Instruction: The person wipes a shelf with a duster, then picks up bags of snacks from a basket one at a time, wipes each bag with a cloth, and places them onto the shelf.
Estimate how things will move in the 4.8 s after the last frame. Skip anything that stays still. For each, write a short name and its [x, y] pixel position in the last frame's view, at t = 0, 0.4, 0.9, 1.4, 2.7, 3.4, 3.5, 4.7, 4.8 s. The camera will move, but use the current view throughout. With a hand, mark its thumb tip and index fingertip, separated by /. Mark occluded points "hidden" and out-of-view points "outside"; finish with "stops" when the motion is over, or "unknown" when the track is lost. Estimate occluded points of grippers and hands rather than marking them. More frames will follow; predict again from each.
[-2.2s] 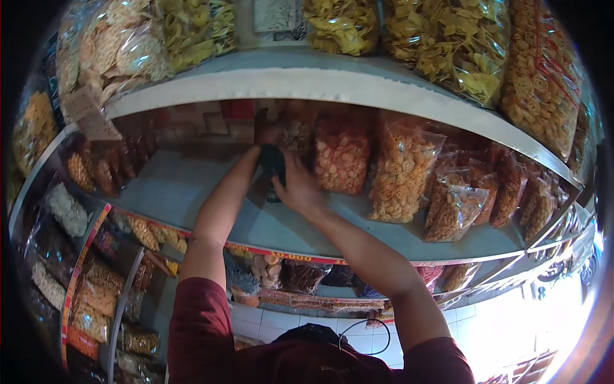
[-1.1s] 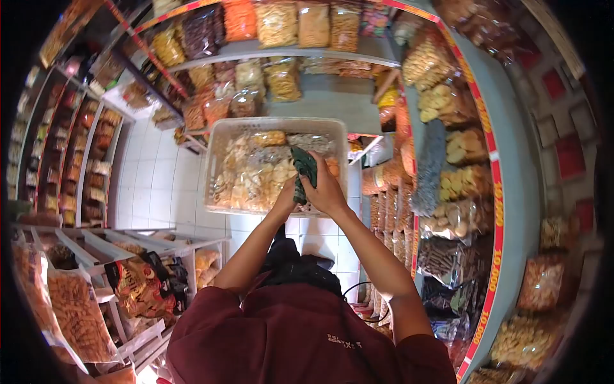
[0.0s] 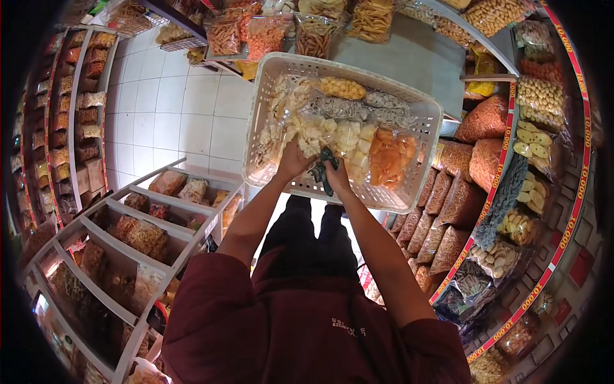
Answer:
dark green cloth: [324, 169] [332, 156] [415, 206] [448, 316] [505, 364] [506, 375] [506, 378] [507, 359] [507, 362]
clear bag of pale chips: [309, 136] [313, 143] [417, 196] [481, 280] [500, 350] [527, 357] [525, 363] [491, 374] [495, 372]
left hand: [317, 157]/[299, 132] [315, 145]/[303, 129] [381, 150]/[409, 162] [464, 249]/[475, 247] [516, 329]/[517, 321] [539, 333]/[529, 341] [538, 335]/[527, 350] [482, 369]/[498, 380] [490, 365]/[506, 373]
right hand: [326, 160]/[332, 158] [332, 153]/[339, 145] [402, 212]/[434, 188] [424, 319]/[447, 328] [497, 362]/[511, 366] [490, 373]/[508, 380] [493, 377]/[508, 383] [494, 376]/[508, 351] [493, 378]/[508, 352]

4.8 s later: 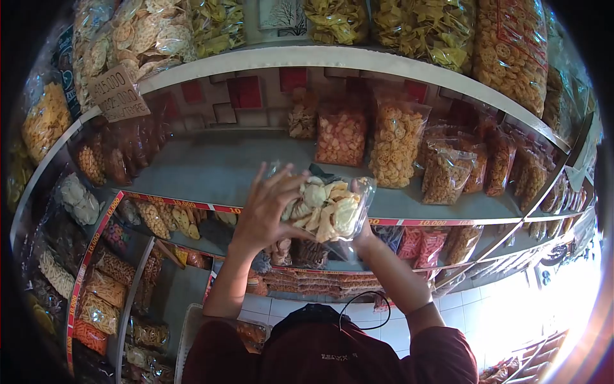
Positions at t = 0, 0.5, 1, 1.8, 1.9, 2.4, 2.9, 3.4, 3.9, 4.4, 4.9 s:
dark green cloth: [323, 176] [346, 174] [356, 180] [306, 187] [306, 187] [304, 188] [304, 189] [312, 180] [217, 334] outside [214, 383]
clear bag of pale chips: [326, 208] [317, 192] [285, 194] [266, 115] [270, 116] [296, 118] stops
left hand: [311, 239]/[310, 192] [303, 201]/[294, 176] [274, 202]/[281, 186] [254, 108]/[255, 104] [264, 106]/[260, 103] [287, 107]/[287, 105] [286, 111]/[280, 111] [291, 158]/[291, 145] [220, 341]/[228, 329] outside outside
right hand: [357, 179]/[316, 186] [366, 195]/[327, 185] [371, 175]/[359, 171] [310, 194]/[308, 174] [310, 193]/[311, 175] [310, 194]/[312, 175] [310, 194]/[311, 176] [313, 186]/[318, 165] [215, 335]/[201, 320] outside outside/[216, 381]

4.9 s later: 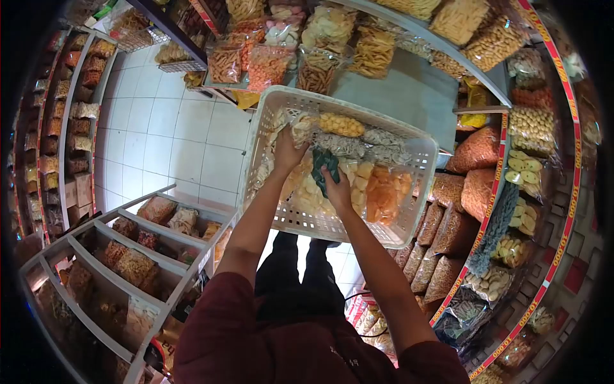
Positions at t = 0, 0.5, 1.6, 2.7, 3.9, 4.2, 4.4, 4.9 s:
dark green cloth: [324, 168] [313, 149] [499, 317] [498, 378] [501, 378] [514, 377] [510, 372] [512, 364]
clear bag of pale chips: [298, 131] [294, 133] [463, 280] [489, 334] [511, 364] [536, 357] [548, 338] [540, 325]
left hand: [307, 141]/[288, 123] [300, 142]/[287, 128] [464, 285]/[479, 267] [502, 342]/[504, 326] [520, 371]/[530, 353] [533, 361]/[545, 349] [545, 347]/[559, 330] [541, 331]/[551, 317]
right hand: [323, 168]/[325, 168] [314, 140]/[317, 143] [491, 322]/[499, 309] [490, 378]/[505, 379] [500, 378]/[510, 377] [513, 377]/[517, 379] [511, 377]/[513, 372] [512, 371]/[511, 363]

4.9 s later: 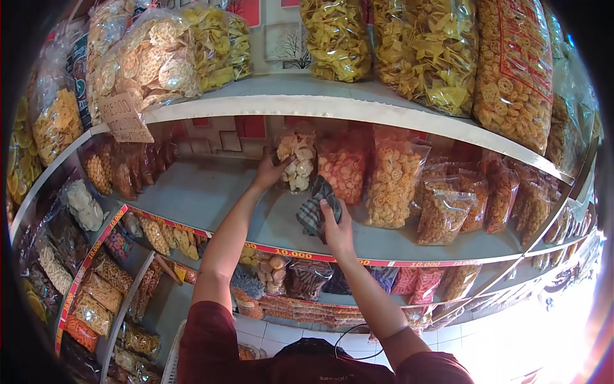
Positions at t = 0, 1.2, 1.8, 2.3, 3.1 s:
dark green cloth: [318, 207] outside outside outside [184, 362]
left hand: [293, 158]/[281, 147] outside outside outside outside/[178, 374]
right hand: [323, 202]/[325, 202] outside outside outside [184, 365]/[181, 354]

